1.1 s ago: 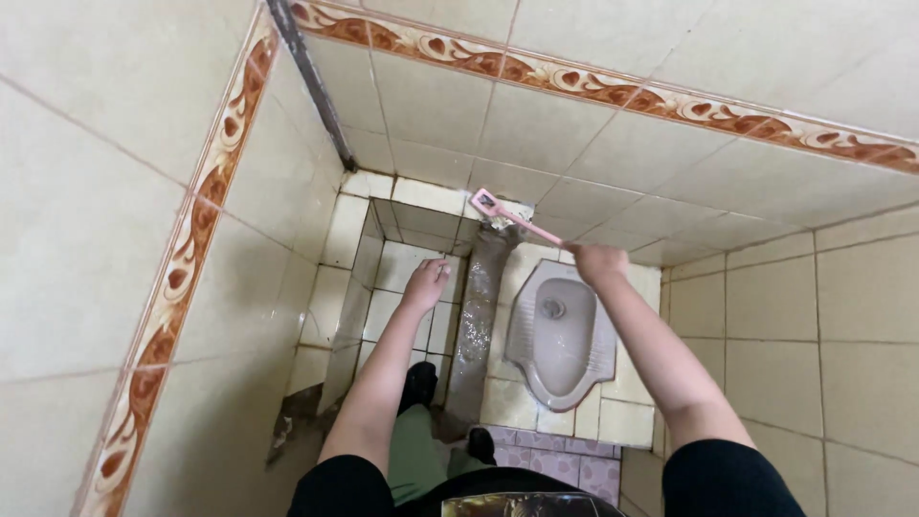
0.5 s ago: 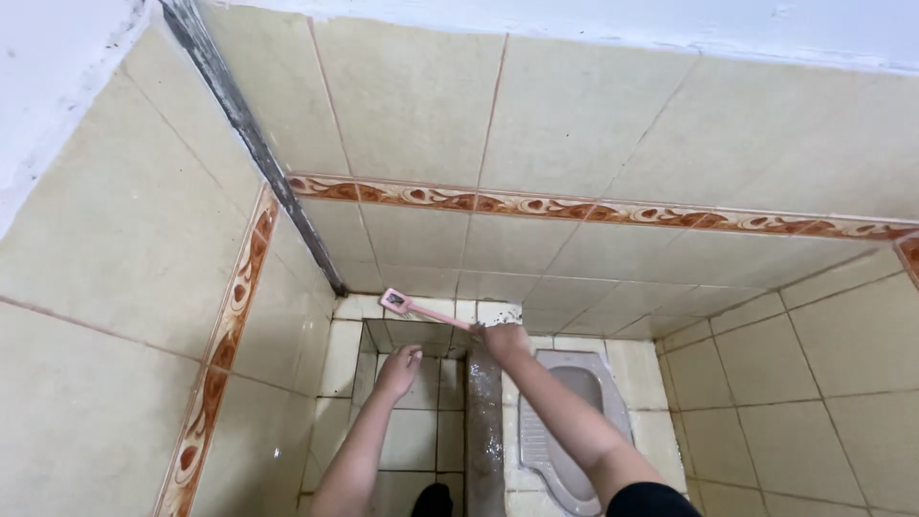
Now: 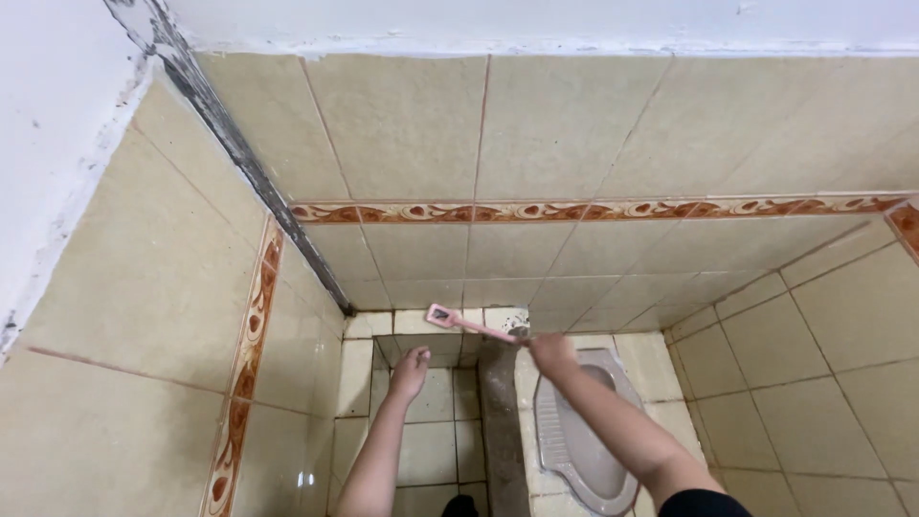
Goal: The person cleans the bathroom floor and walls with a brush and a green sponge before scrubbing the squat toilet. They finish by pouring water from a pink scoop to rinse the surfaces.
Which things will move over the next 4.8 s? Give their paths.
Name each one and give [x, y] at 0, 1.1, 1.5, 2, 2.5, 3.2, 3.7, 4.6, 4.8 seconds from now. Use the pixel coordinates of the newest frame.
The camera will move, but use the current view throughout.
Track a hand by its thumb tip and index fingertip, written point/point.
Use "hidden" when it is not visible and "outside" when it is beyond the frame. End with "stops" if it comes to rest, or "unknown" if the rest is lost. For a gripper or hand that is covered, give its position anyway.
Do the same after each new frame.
pink long-handled scrub brush: [477, 327] [439, 323] [525, 326] [492, 325] [522, 333] [522, 332] [478, 329] [429, 328] [415, 328]
left hand: [430, 347]/[428, 342] [420, 340]/[417, 337] [430, 337]/[428, 334] [434, 338]/[431, 334] [468, 352]/[465, 348] [437, 361]/[435, 356] [432, 363]/[429, 357] [405, 383]/[403, 375] [390, 391]/[388, 384]
right hand: [533, 343]/[518, 340] [490, 353]/[476, 346] [591, 358]/[578, 344] [556, 350]/[535, 336] [575, 363]/[566, 353] [578, 363]/[572, 354] [538, 366]/[525, 351] [486, 356]/[471, 342] [472, 364]/[456, 346]

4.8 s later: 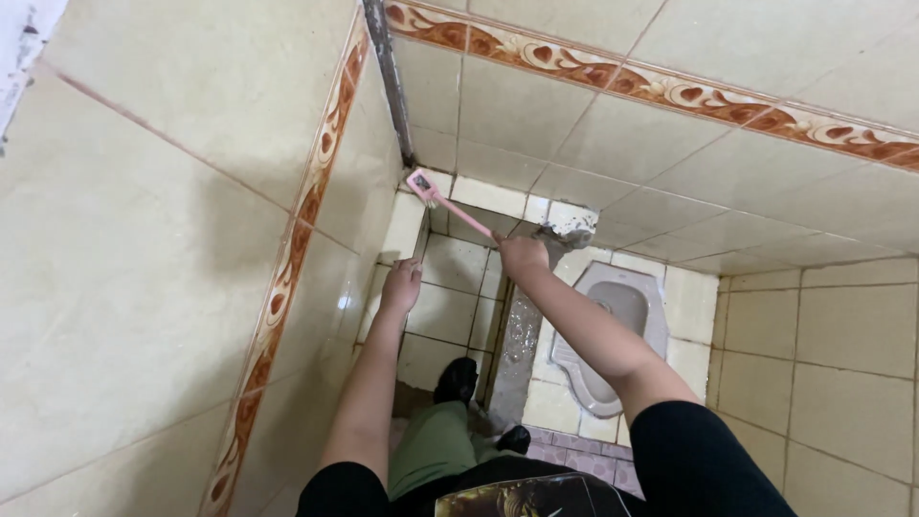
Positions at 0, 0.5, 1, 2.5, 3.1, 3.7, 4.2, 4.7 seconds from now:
pink long-handled scrub brush: [452, 207] [440, 214] [431, 220] [437, 206] [437, 209] [422, 241] [407, 253] [415, 206]
left hand: [419, 267]/[417, 259] [419, 273]/[414, 263] [414, 277]/[411, 268] [403, 270]/[400, 262] [400, 265]/[395, 257] [381, 269]/[378, 256] [373, 284]/[370, 271] [383, 288]/[378, 277]
right hand: [509, 254]/[494, 232] [505, 249]/[484, 228] [472, 269]/[467, 250] [481, 239]/[471, 225] [481, 249]/[473, 233] [493, 278]/[465, 259] [474, 287]/[445, 271] [469, 249]/[450, 231]

